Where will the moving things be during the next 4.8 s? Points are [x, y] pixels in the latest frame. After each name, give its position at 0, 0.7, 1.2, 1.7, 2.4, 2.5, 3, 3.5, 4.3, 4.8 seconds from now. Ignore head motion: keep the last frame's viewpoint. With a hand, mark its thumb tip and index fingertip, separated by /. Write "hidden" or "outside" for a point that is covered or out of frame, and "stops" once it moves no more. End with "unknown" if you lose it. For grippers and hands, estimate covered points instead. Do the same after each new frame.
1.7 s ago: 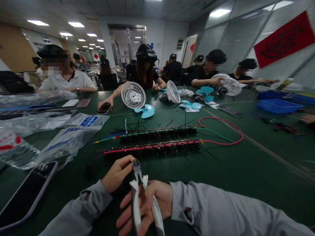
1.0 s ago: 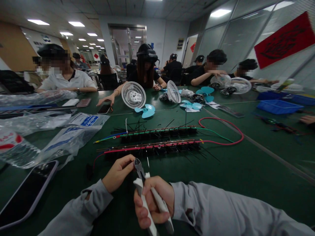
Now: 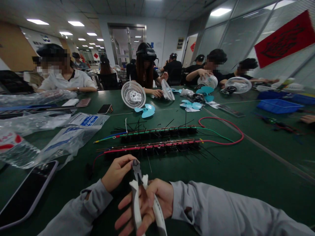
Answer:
right hand: [153, 202]/[120, 208] [152, 200]/[121, 207] [146, 198]/[124, 208] [144, 193]/[139, 202] [144, 195]/[141, 201] [145, 196]/[141, 202] [148, 200]/[129, 209] [151, 202]/[120, 206] [148, 200]/[122, 222] [150, 197]/[132, 211]

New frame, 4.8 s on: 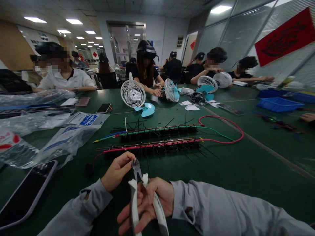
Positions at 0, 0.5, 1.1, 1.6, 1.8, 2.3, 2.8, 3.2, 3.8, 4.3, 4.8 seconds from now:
right hand: [150, 196]/[132, 211] [147, 198]/[142, 195] [146, 196]/[141, 203] [145, 195]/[134, 201] [147, 195]/[138, 204] [144, 192]/[140, 200] [145, 193]/[140, 200] [147, 194]/[130, 205] [145, 193]/[141, 199] [146, 193]/[140, 200] [147, 195]/[128, 206]

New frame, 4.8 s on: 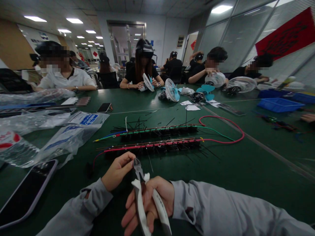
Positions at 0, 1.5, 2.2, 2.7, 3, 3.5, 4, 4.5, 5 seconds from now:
right hand: [148, 195]/[129, 206] [151, 196]/[124, 210] [149, 193]/[125, 209] [146, 192]/[141, 202] [146, 193]/[142, 201] [148, 193]/[132, 207] [146, 191]/[140, 201] [146, 193]/[142, 200] [146, 194]/[131, 206]

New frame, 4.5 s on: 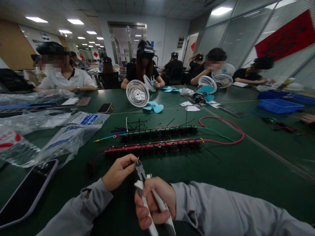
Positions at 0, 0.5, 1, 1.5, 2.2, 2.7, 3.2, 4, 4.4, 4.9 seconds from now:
right hand: [147, 193]/[142, 200] [147, 194]/[132, 206] [147, 193]/[129, 208] [146, 195]/[138, 206] [149, 200]/[123, 206] [148, 198]/[123, 206] [145, 194]/[132, 206] [146, 194]/[140, 201] [146, 195]/[142, 201] [149, 199]/[126, 207]

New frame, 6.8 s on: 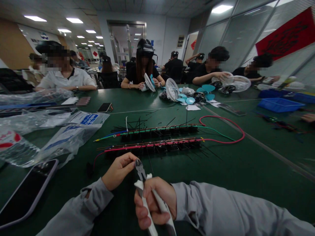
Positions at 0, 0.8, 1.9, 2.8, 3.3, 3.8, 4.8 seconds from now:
right hand: [146, 193]/[142, 200] [150, 195]/[132, 207] [151, 198]/[123, 204] [146, 192]/[142, 199] [147, 193]/[142, 200] [149, 191]/[125, 205] [147, 191]/[143, 198]

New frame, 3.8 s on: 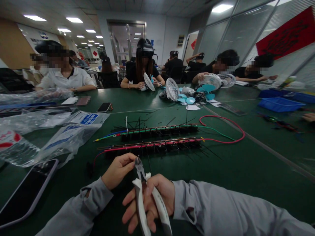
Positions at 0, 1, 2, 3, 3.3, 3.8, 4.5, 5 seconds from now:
right hand: [148, 191]/[125, 205] [147, 191]/[142, 198] [145, 189]/[141, 197] [147, 191]/[136, 203] [148, 193]/[139, 202] [153, 198]/[123, 207] [151, 197]/[123, 205] [149, 195]/[123, 204]

